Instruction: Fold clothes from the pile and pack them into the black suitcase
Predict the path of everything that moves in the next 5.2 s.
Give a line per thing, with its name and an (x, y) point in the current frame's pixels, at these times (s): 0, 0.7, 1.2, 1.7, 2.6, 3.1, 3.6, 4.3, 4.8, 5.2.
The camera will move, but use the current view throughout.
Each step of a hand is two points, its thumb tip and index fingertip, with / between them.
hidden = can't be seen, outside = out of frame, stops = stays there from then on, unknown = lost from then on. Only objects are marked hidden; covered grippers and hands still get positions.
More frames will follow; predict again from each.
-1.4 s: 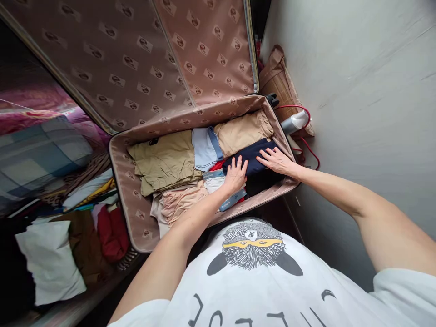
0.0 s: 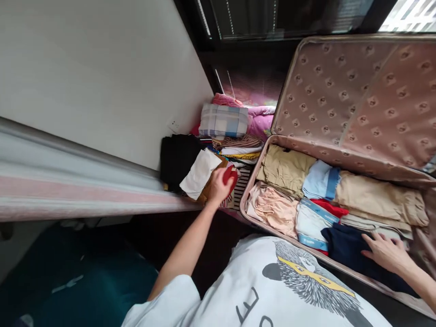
plain white folded garment: (200, 174) (189, 169) (192, 173) (187, 167) (278, 207) (272, 208) stops
mustard brown garment: (210, 184) (210, 184) (210, 184) (210, 184) (210, 184) (210, 184) (208, 174) (191, 173) (246, 185) (320, 201)
left hand: (233, 179)/(229, 171) (190, 169)/(193, 172) (192, 175)/(196, 173) (188, 170)/(190, 171) (265, 217)/(275, 205) (260, 218)/(275, 204) (217, 186)/(202, 170) (185, 170)/(189, 169) unknown
right hand: (362, 246)/(352, 233) (248, 197)/(246, 195) (245, 194)/(245, 193) (219, 190)/(223, 183) (288, 220)/(289, 216) (283, 220)/(278, 204) (270, 205)/(269, 193) (228, 193)/(226, 189) (228, 178)/(230, 172) (345, 201)/(321, 198)

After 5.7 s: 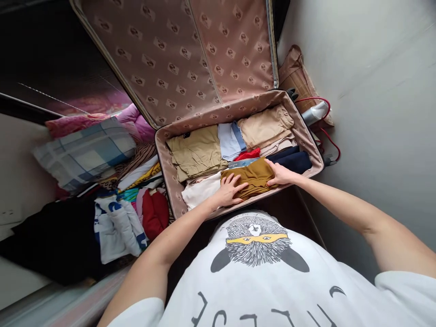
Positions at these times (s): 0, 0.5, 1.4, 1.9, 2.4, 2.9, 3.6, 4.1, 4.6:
silver hair dryer with red cord: (315, 114) (315, 114) (315, 114) (315, 114) (315, 114) (312, 113) outside (244, 136) (239, 143)
left hand: (242, 199)/(249, 183) (246, 195)/(254, 189) (235, 193)/(237, 182) (214, 200)/(216, 196) (218, 201)/(219, 199) (218, 199)/(219, 198) (218, 199)/(220, 196) stops
right hand: (267, 182)/(264, 162) (273, 176)/(266, 163) (264, 165)/(265, 158) (307, 146)/(317, 136) (306, 138)/(311, 133) (306, 136)/(311, 130) (365, 71)/(379, 41) (262, 147)/(255, 140) unknown

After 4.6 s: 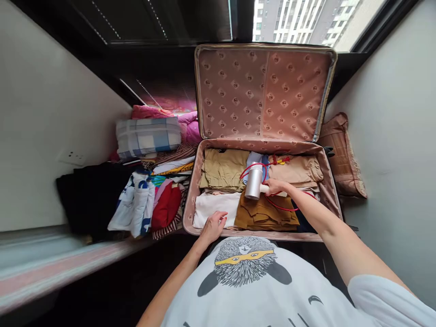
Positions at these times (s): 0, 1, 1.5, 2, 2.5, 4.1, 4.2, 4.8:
silver hair dryer with red cord: (266, 178) (255, 182) stops
white garment with blue trim: (134, 204) (134, 206) (145, 204) (156, 201) (216, 181) (223, 198) stops
white jersey with blue lettering: hidden hidden hidden (135, 204) (135, 204) (137, 204) (132, 208) (140, 255)
left hand: (225, 218)/(229, 215) (152, 206)/(142, 201) (121, 206)/(126, 205) (121, 195)/(140, 188) (202, 189)/(205, 169) (138, 204)/(136, 201) (133, 206)/(133, 202) (140, 242)/(146, 227)

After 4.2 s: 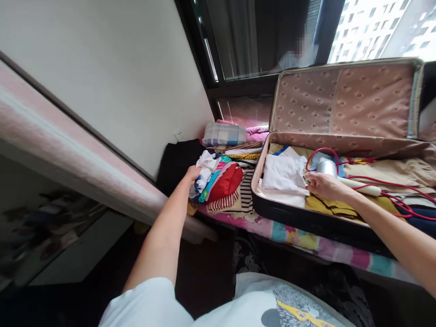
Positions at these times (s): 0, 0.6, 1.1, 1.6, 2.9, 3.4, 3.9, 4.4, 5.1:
white jersey with blue lettering: (204, 173) (223, 179) (303, 175) (317, 156) (295, 185) (409, 177) (418, 215) (402, 217) (397, 216)
left hand: (207, 168)/(206, 168) (236, 154)/(235, 155) (282, 145)/(284, 143) (299, 143)/(300, 143) (281, 176)/(280, 174) (365, 167)/(362, 158) (383, 224)/(410, 205) (377, 224)/(391, 220) unknown
right hand: (305, 185)/(302, 180) (251, 182)/(256, 141) (327, 146)/(333, 147) (343, 143)/(348, 139) (320, 187)/(318, 183) outside outside/(424, 190) (431, 241)/(415, 210) (332, 188)/(336, 174)

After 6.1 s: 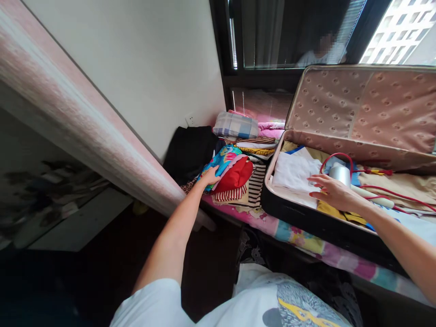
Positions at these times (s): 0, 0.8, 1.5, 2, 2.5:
blue floral garment: (219, 163) (209, 158) (294, 189) (412, 187) (406, 200)
left hand: (219, 177)/(218, 165) (208, 151)/(213, 151) (296, 166)/(294, 165) outside (435, 181)/(432, 177)
right hand: (310, 192)/(305, 183) (270, 182)/(263, 171) (361, 222)/(330, 201) outside outside

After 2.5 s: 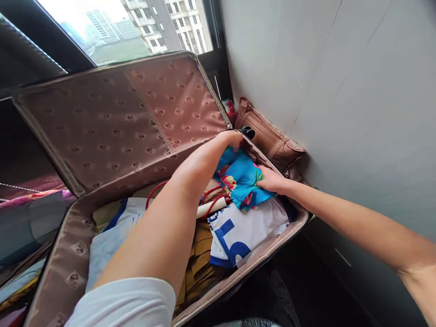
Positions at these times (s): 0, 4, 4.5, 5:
blue floral garment: (242, 179) (252, 175) stops
left hand: (243, 150)/(242, 148) (241, 197)/(235, 187) unknown
right hand: (256, 187)/(252, 175) (221, 160)/(218, 150) (221, 184)/(216, 169) unknown

